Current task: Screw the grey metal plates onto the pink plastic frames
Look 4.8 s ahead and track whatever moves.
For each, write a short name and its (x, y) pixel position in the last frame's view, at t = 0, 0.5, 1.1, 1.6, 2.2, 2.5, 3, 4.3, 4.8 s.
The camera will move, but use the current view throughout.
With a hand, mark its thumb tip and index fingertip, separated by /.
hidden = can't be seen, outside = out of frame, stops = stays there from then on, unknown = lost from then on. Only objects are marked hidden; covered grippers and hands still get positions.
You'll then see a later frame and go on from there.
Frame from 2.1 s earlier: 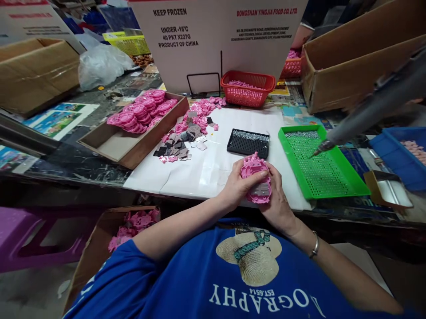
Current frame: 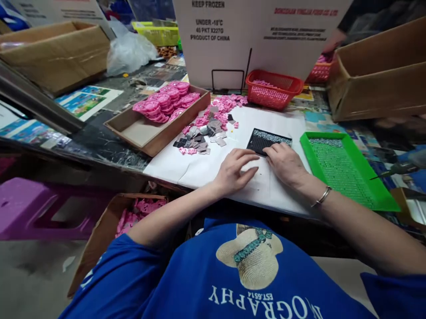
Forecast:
black screw tray: (269, 144) (267, 161) (264, 161) (267, 162) (267, 161) stops
left hand: (256, 165)/(259, 158) (256, 137)/(258, 136) (256, 142)/(259, 143) (255, 142)/(260, 142) (255, 142)/(259, 142) (255, 139)/(259, 139) (257, 125)/(259, 135) (256, 140)/(258, 137) (255, 141)/(259, 138)
right hand: (268, 155)/(263, 153) (273, 165)/(266, 162) (270, 156)/(257, 151) (278, 154)/(264, 152) (259, 162)/(257, 153) (261, 158)/(255, 154) (256, 155)/(250, 151) (279, 159)/(273, 156) (273, 162)/(268, 154)

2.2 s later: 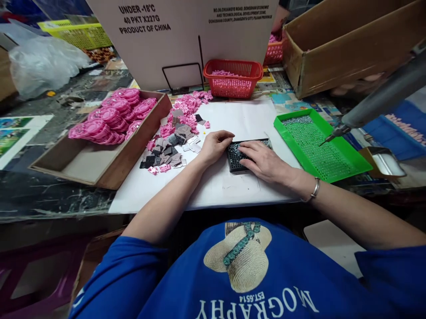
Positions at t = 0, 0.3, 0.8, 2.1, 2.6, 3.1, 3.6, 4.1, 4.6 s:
left hand: (231, 139)/(235, 138) (230, 136)/(235, 135) (228, 121)/(233, 131) (231, 137)/(233, 133) stops
right hand: (241, 161)/(236, 150) (241, 155)/(235, 152) (236, 154)/(229, 150) (259, 151)/(253, 148) (254, 157)/(248, 148) (241, 180)/(236, 156) (228, 183)/(231, 156) (240, 178)/(244, 153) (244, 180)/(243, 154)

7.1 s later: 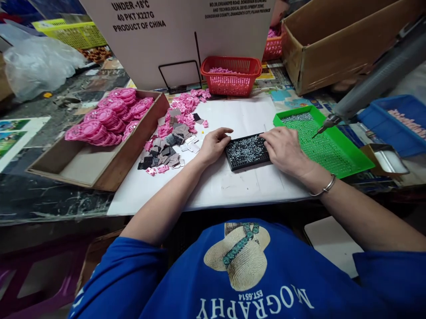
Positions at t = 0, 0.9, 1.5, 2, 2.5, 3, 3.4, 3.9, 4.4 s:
right hand: (264, 142)/(258, 139) (242, 152)/(243, 145) (249, 153)/(247, 141) (239, 182)/(235, 158) (233, 185)/(231, 158) (247, 176)/(245, 153) (256, 178)/(243, 159) (244, 184)/(228, 161) (241, 176)/(229, 150)

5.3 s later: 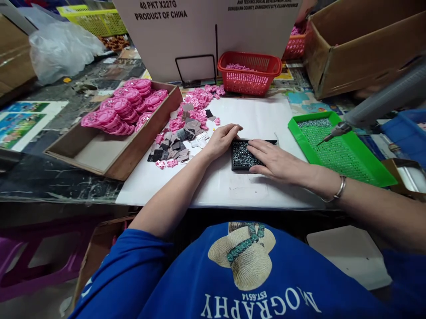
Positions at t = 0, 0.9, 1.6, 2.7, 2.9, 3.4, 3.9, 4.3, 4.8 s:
left hand: (240, 126)/(245, 131) (242, 125)/(245, 133) (243, 125)/(245, 134) (244, 124)/(244, 134) (244, 124)/(244, 135) (242, 120)/(245, 134) stops
right hand: (251, 170)/(244, 149) (266, 184)/(249, 165) (256, 158)/(237, 154) (271, 184)/(250, 159) (275, 184)/(253, 164) (252, 182)/(236, 151) (240, 173)/(230, 150) (248, 176)/(241, 151) (254, 181)/(253, 149)

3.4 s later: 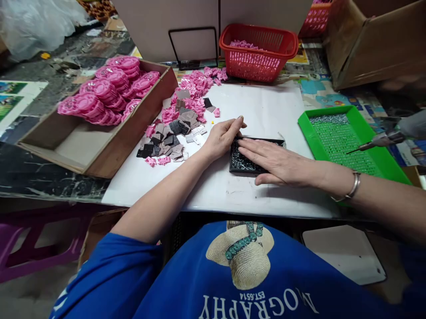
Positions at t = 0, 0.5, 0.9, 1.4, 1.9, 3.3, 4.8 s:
right hand: (252, 186)/(236, 150) (239, 176)/(229, 148) (248, 178)/(241, 149) (254, 184)/(256, 148) (257, 187)/(257, 155) (238, 191)/(230, 156) (246, 179)/(237, 149)

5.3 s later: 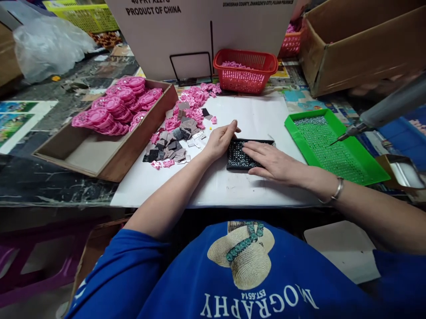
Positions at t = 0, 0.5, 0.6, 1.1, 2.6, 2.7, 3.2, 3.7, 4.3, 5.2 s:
left hand: (237, 119)/(241, 134) (237, 119)/(241, 134) (238, 119)/(241, 134) (238, 119)/(241, 134) (239, 119)/(241, 135) (239, 119)/(241, 135) (238, 119)/(241, 135) (241, 123)/(241, 132) (258, 184)/(268, 155) (259, 184)/(272, 158)
right hand: (248, 172)/(240, 150) (256, 173)/(256, 148) (249, 176)/(251, 149) (254, 178)/(252, 152) (247, 155)/(248, 159) (250, 151)/(250, 156) (252, 148)/(252, 153) (276, 165)/(265, 148) (269, 165)/(270, 142) (272, 164)/(265, 146)

